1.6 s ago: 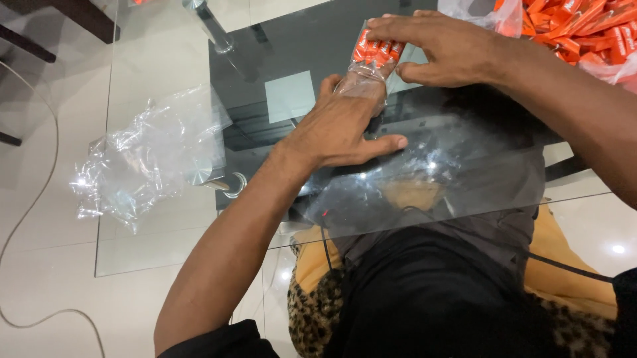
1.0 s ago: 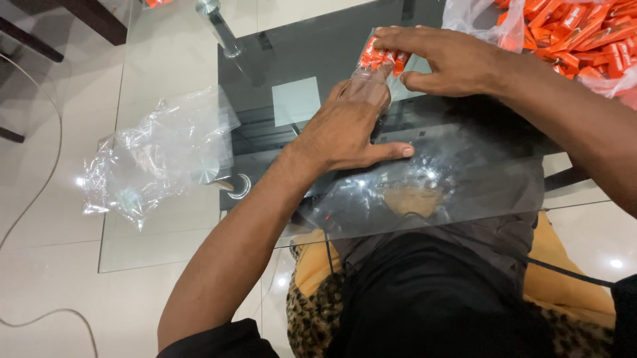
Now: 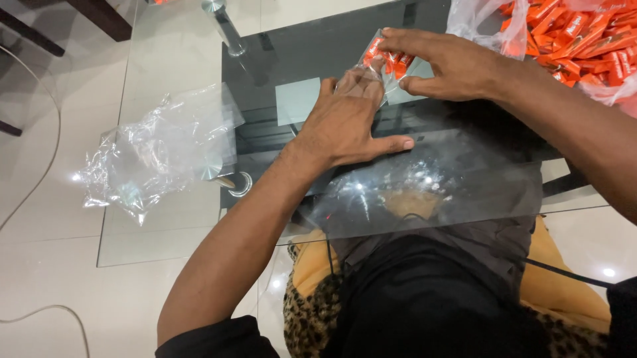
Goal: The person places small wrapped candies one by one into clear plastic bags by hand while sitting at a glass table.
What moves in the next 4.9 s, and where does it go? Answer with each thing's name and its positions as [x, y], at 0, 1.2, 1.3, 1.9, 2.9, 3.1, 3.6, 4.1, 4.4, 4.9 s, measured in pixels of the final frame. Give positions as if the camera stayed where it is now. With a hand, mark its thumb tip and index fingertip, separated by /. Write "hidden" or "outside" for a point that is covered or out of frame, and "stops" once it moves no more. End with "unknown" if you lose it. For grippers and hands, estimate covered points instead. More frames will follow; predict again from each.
clear plastic bag with four orange candies: [377, 70] [368, 77] [367, 78] [369, 76] [387, 66] [386, 71] [395, 78] [383, 57] [375, 70] [370, 60]
left hand: [413, 143]/[379, 73] [385, 135]/[387, 82] [386, 143]/[388, 88] [357, 152]/[365, 106] [347, 74]/[318, 65] [349, 77]/[318, 72] [352, 83]/[329, 71] [359, 76]/[351, 48] [356, 67]/[357, 68] [348, 52]/[360, 44]
right hand: [409, 83]/[380, 47] [385, 111]/[365, 42] [385, 111]/[366, 46] [385, 112]/[367, 45] [409, 71]/[404, 22] [402, 77]/[407, 39] [405, 69]/[420, 73] [401, 55]/[411, 47] [391, 71]/[394, 58] [398, 36]/[393, 53]

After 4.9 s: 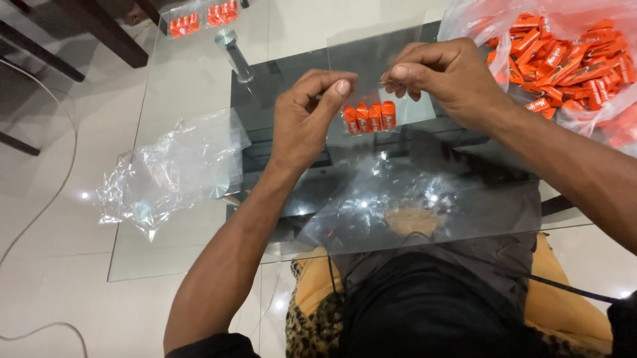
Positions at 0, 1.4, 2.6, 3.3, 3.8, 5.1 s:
clear plastic bag with four orange candies: [366, 92] [370, 77] [367, 96] [367, 104] [368, 101] [372, 110]
left hand: [346, 86]/[356, 78] [379, 100]/[348, 41] [369, 110]/[360, 85] [370, 113]/[361, 99] [369, 110]/[365, 85] [370, 112]/[372, 100]
right hand: [390, 71]/[387, 85] [395, 57]/[405, 77] [390, 95]/[379, 64] [385, 103]/[378, 86] [387, 98]/[382, 91] [380, 102]/[378, 90]

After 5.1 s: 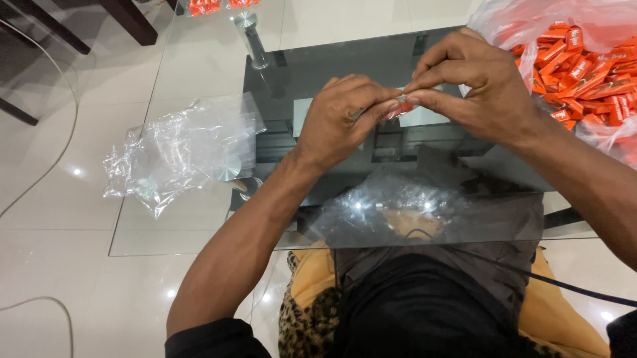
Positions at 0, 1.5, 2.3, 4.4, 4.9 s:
left hand: [395, 107]/[398, 95] [389, 92]/[393, 91] [379, 83]/[381, 82] [378, 150]/[372, 129] [378, 154]/[373, 128]
right hand: [407, 99]/[406, 86] [423, 86]/[429, 81] [414, 85]/[409, 85] unknown

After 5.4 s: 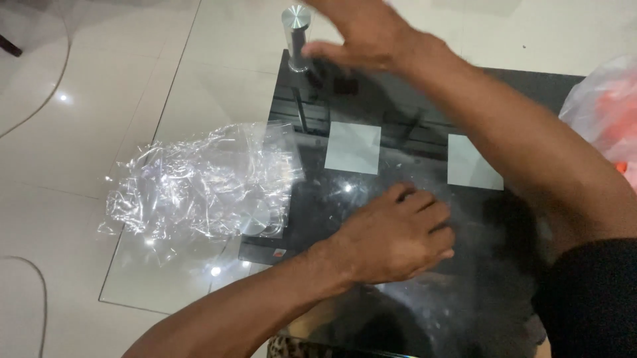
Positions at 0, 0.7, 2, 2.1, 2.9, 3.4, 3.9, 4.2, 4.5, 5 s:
small clear plastic bag: hidden hidden [240, 187] [238, 187] [401, 147] [456, 164] [455, 168] [444, 200] [444, 180] [464, 174]
left hand: [449, 250]/[438, 239] [451, 314]/[436, 296] [484, 349]/[448, 335] [484, 347]/[449, 334] [487, 319]/[472, 307] [539, 209]/[564, 104] [521, 225]/[543, 112] [538, 227]/[546, 101] [533, 244]/[547, 115] [528, 245]/[540, 116]
right hand: [306, 52]/outside [262, 199]/[241, 154] [241, 243]/[216, 210] [239, 240]/[217, 211] [474, 125]/[432, 123] [579, 180]/[483, 176] outside/[449, 154] [593, 194]/[430, 195] [497, 191]/[449, 161] [538, 184]/[452, 176]

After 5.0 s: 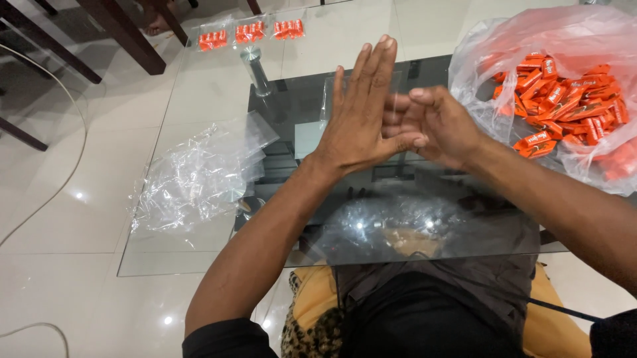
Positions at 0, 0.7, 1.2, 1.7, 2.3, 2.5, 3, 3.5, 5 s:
small clear plastic bag: [365, 101] [369, 110] [374, 109] [373, 111] [373, 111] [374, 111] [373, 114] [386, 118] [389, 131]
left hand: [426, 141]/[392, 47] [444, 145]/[414, 65] [436, 141]/[411, 52] [397, 113]/[389, 37] [381, 107]/[385, 38] [379, 106]/[383, 38] [408, 122]/[395, 45] [393, 154]/[398, 68] [410, 156]/[402, 89]
right hand: [411, 92]/[362, 108] [431, 59]/[368, 67] [430, 67]/[348, 96] [415, 105]/[399, 125] [414, 109]/[362, 110] [411, 118]/[362, 111] [394, 110]/[363, 111] [387, 123]/[374, 106] [523, 120]/[523, 101]

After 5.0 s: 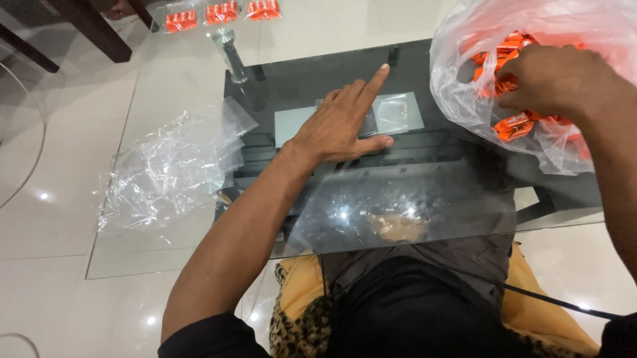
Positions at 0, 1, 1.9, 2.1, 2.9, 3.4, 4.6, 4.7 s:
orange wrapped candy: hidden [432, 123] [398, 121] [398, 121] [392, 117] [390, 118] [391, 128] [391, 128]
left hand: [394, 139]/[385, 70] [393, 142]/[390, 75] [394, 144]/[391, 77] [395, 144]/[391, 76] [393, 143]/[389, 75] [395, 144]/[391, 77] [381, 124]/[387, 76] [382, 126]/[387, 77]
right hand: [502, 100]/[502, 82] [434, 125]/[434, 127] [418, 125]/[414, 115] [417, 128]/[419, 116] [452, 126]/[452, 120] [401, 117]/[398, 111] [526, 134]/[508, 115] [524, 141]/[509, 117]

